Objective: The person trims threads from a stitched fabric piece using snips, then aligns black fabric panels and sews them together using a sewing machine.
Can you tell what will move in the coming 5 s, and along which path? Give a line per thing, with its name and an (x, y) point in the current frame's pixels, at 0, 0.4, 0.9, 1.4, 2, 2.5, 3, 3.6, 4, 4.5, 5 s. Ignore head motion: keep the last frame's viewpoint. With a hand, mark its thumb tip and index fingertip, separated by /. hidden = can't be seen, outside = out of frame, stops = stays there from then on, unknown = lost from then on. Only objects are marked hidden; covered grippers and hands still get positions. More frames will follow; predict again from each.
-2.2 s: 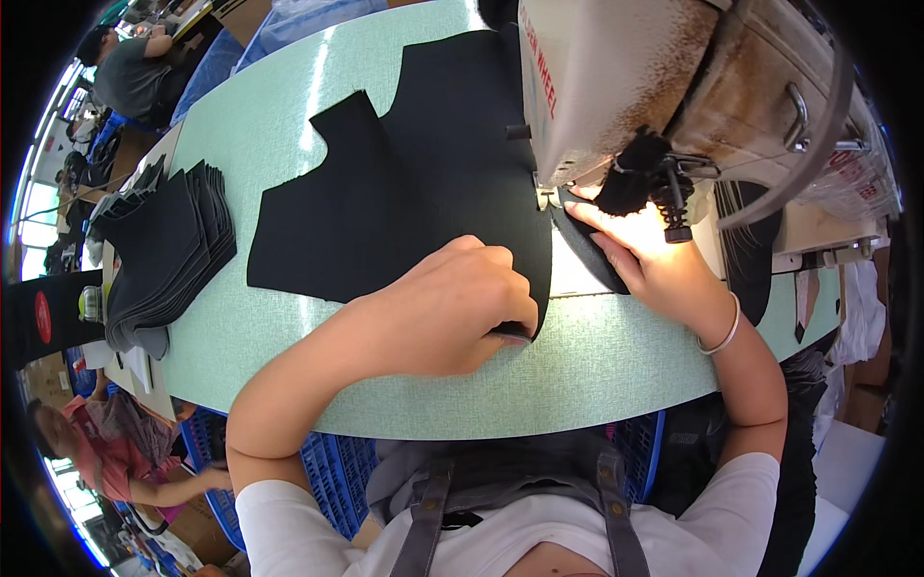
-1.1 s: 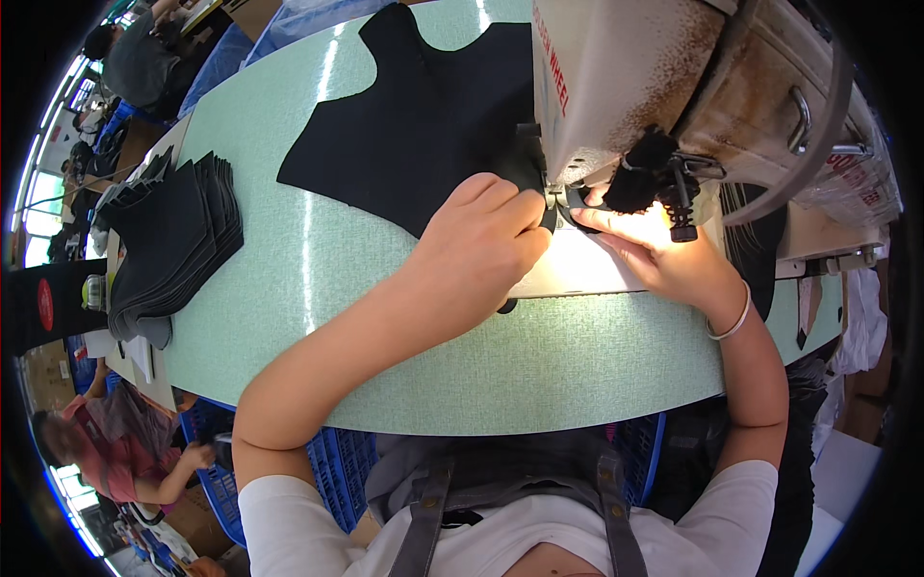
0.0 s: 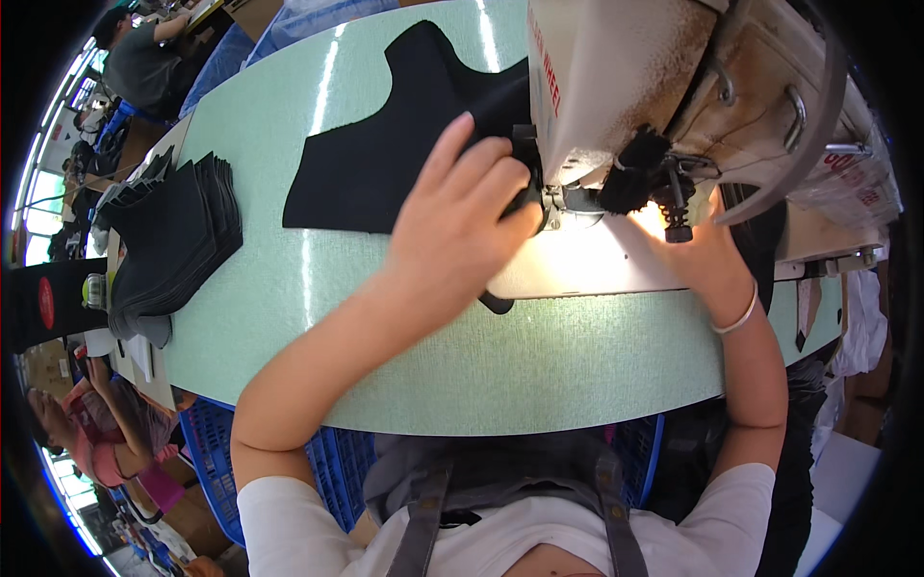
black fabric shoe-upper panel: (426, 133) (441, 135) (441, 141) (442, 169) (448, 173) (459, 150) (373, 308) stops
stitched black and gray fabric bootie: hidden hidden hidden hidden hidden hidden outside outside (310, 165) (319, 165) (217, 237)
black thread snips: hidden hidden hidden hidden hidden hidden hidden hidden (577, 287) (470, 177) (685, 250)
left hand: (508, 221)/(516, 218) (514, 251)/(525, 243) (504, 247)/(521, 232) (521, 253)/(542, 225) (509, 275)/(535, 248) (527, 251)/(541, 227) (594, 32)/(618, 8) (506, 21)/(506, 15) (457, 155)/(448, 150) (460, 163)/(452, 155) (301, 256)/(275, 239)
right hand: (627, 224)/(619, 209) (621, 236)/(594, 217) (636, 237)/(609, 215) (599, 244)/(575, 218) (604, 264)/(584, 240) (593, 244)/(579, 213) (659, 211)/(671, 189) (665, 198)/(670, 185) (599, 281)/(591, 294) (494, 143)/(482, 201) (679, 255)/(684, 227)

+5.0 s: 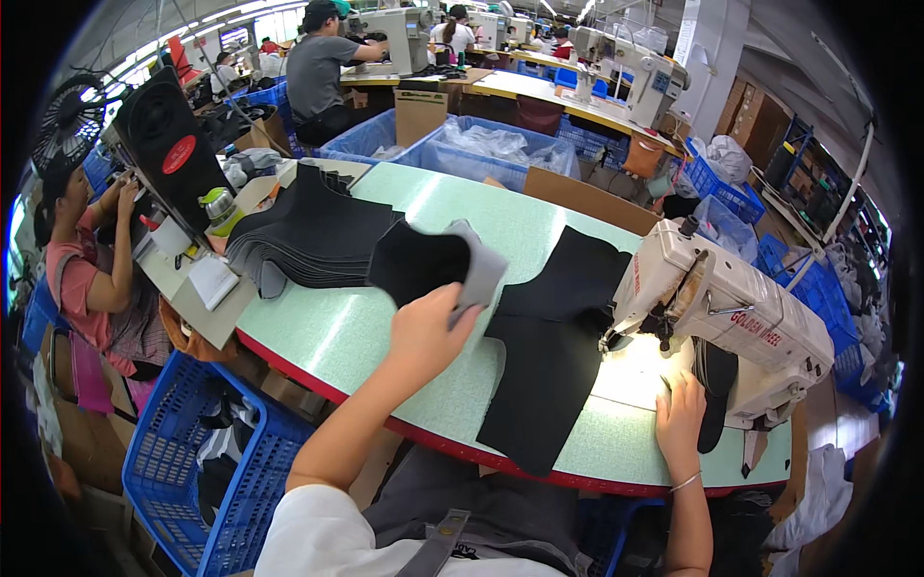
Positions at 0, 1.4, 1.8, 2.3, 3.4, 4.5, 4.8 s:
black fabric shoe-upper panel: (556, 332) (556, 332) (556, 332) (556, 332) (564, 339) (572, 301) (583, 306)
black fabric sole piece: hidden hidden hidden (619, 338) (619, 338) (616, 353) (619, 371)
stitched black and gray fabric bootie: (433, 267) (439, 410) (449, 451) (503, 491) hidden hidden hidden
left hand: (481, 311)/(470, 293) (475, 451)/(514, 402) (501, 487)/(529, 450) (472, 542)/(503, 525) (491, 452)/(530, 412) (554, 373)/(565, 365) (548, 367)/(570, 363)
right hand: (662, 400)/(668, 382) (476, 485)/(467, 475) (448, 537)/(443, 528) (598, 482)/(613, 488) (710, 426)/(709, 406) (650, 370)/(645, 360) (642, 378)/(630, 373)

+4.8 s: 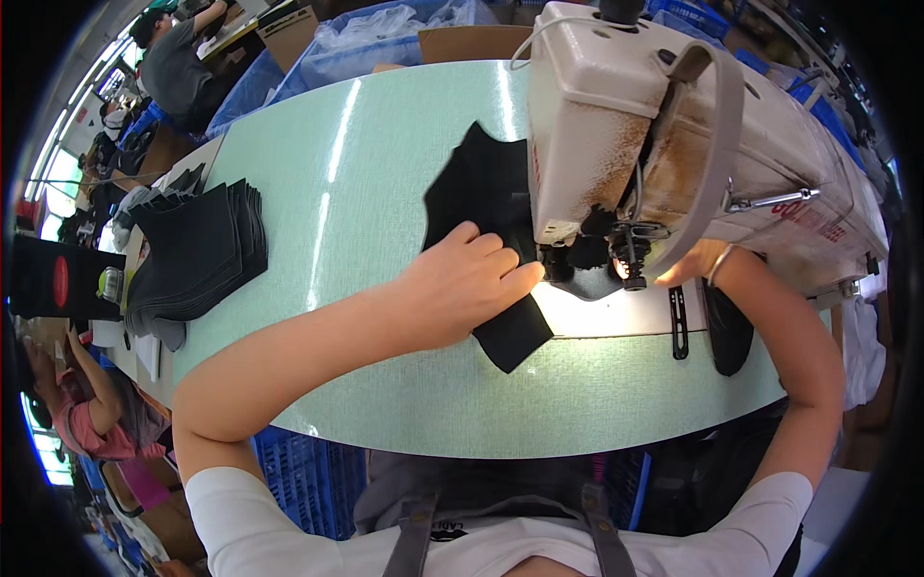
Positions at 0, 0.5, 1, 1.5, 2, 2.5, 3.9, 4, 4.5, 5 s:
black fabric sole piece: (585, 280) (562, 264) (572, 259) (570, 272) (567, 272) (574, 287) (571, 257) stops
left hand: (479, 297)/(509, 284) (501, 291)/(516, 280) (504, 293)/(530, 271) (510, 308)/(532, 289) (518, 308)/(534, 286) (509, 303)/(536, 282) (506, 328)/(541, 295) (500, 330)/(540, 298) (490, 323)/(535, 293) (494, 311)/(538, 289)
right hand: (628, 267)/(610, 266) (615, 265)/(574, 276) (617, 287)/(589, 272) (603, 297)/(578, 281) (581, 307)/(562, 283) (565, 307)/(559, 279) (570, 304)/(564, 278) (571, 314)/(569, 287) (570, 309)/(560, 278) (568, 313)/(559, 288)

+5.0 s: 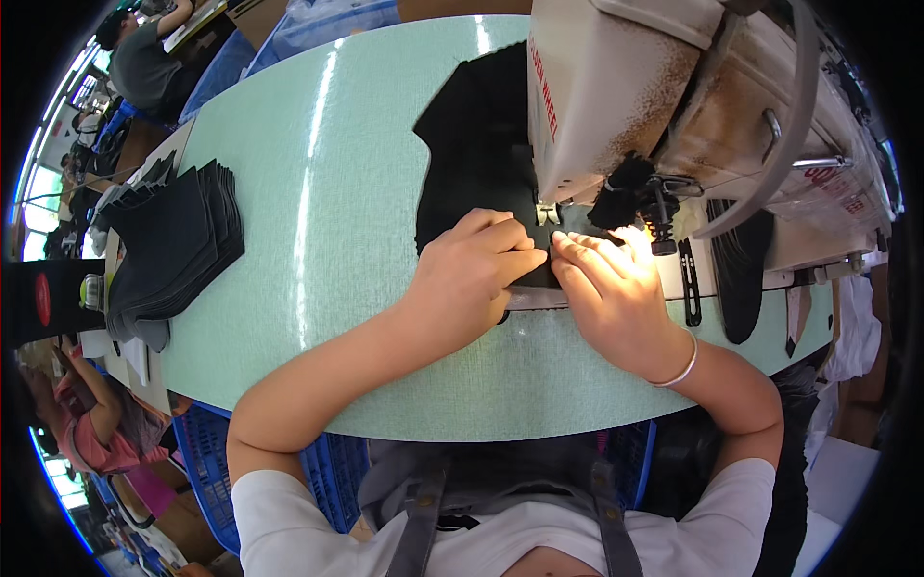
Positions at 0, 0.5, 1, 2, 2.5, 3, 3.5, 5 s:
black fabric shoe-upper panel: (476, 159) (473, 162) (475, 154) (487, 166) (490, 161) (496, 142) (497, 148) (505, 180)
left hand: (489, 282)/(536, 257) (503, 286)/(535, 269) (517, 264)/(539, 249) (511, 258)/(528, 246) (516, 247)/(528, 236) (507, 233)/(520, 224) (475, 258)/(475, 254) (483, 285)/(511, 264)
right hand: (569, 281)/(560, 256) (599, 272)/(579, 249) (644, 235)/(640, 212) (602, 268)/(577, 237) (574, 284)/(558, 254) (570, 271)/(555, 245) (604, 245)/(583, 230) (626, 262)/(598, 247)

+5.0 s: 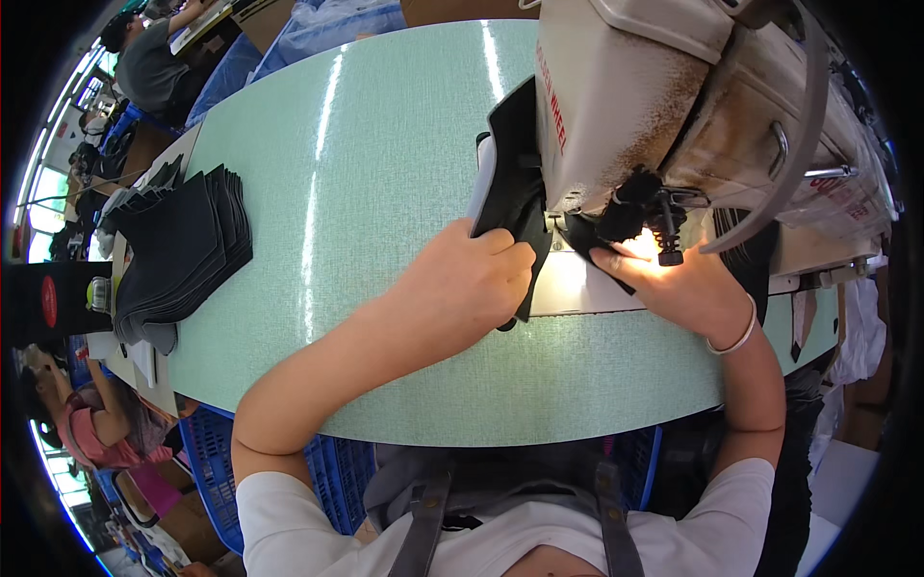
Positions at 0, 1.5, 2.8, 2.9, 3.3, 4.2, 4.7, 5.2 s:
black fabric shoe-upper panel: (513, 188) (508, 158) (507, 142) stops
black fabric sole piece: (592, 245) (577, 222) hidden hidden hidden hidden hidden hidden
black fabric shoe-upper panel: hidden hidden (188, 222) (186, 226) (151, 216) (391, 374) (396, 392) (422, 411)
black fabric sole piece: hidden hidden (742, 258) (735, 261) (735, 272) (689, 260) (675, 251) (669, 274)
left hand: (490, 291)/(518, 270) (525, 274)/(533, 239) (206, 249)/(194, 232) (200, 253)/(189, 237) (145, 236)/(141, 228) (475, 332)/(505, 272) (513, 339)/(515, 262) (532, 352)/(538, 273)
right hand: (634, 268)/(605, 253) (608, 266)/(569, 229) (744, 201)/(752, 184) (733, 198)/(743, 187) (723, 202)/(740, 202) (770, 290)/(766, 291) (607, 300)/(577, 272) (607, 283)/(580, 250)

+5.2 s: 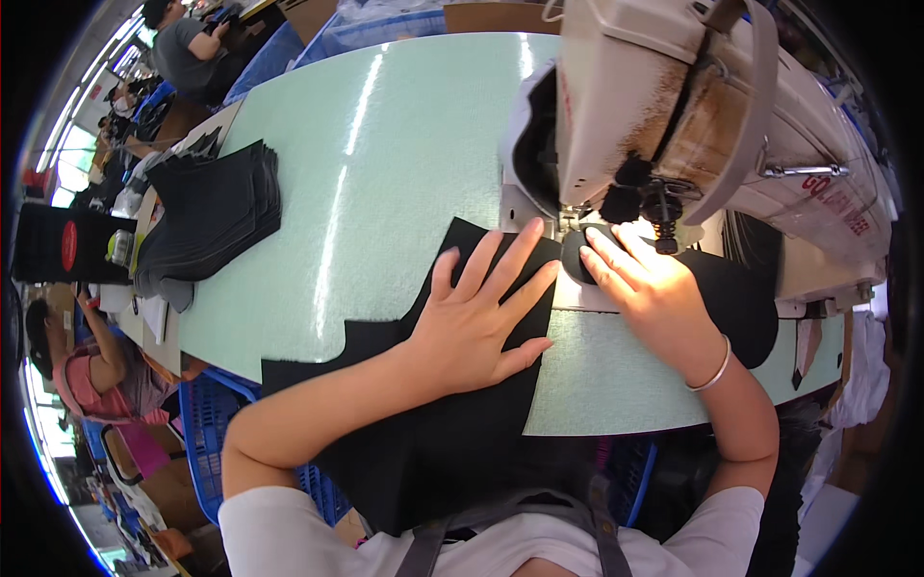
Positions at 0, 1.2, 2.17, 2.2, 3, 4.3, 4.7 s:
black fabric shoe-upper panel: (426, 389) (449, 376) (450, 369) (449, 370) (457, 348) (439, 264) (441, 245)
black fabric sole piece: (679, 286) (687, 292) (694, 279) (693, 279) (655, 349) (593, 322) (593, 309)
left hand: (540, 347)/(553, 270) (561, 320)/(568, 243) (547, 324)/(564, 247) (548, 323)/(564, 247) (559, 328)/(561, 244) (531, 350)/(562, 248) (521, 361)/(554, 254)
right hand: (618, 288)/(595, 253) (618, 274)/(594, 236) (630, 260)/(592, 230) (629, 257)/(592, 228) (609, 279)/(592, 235) (593, 278)/(589, 241) (580, 286)/(588, 238)

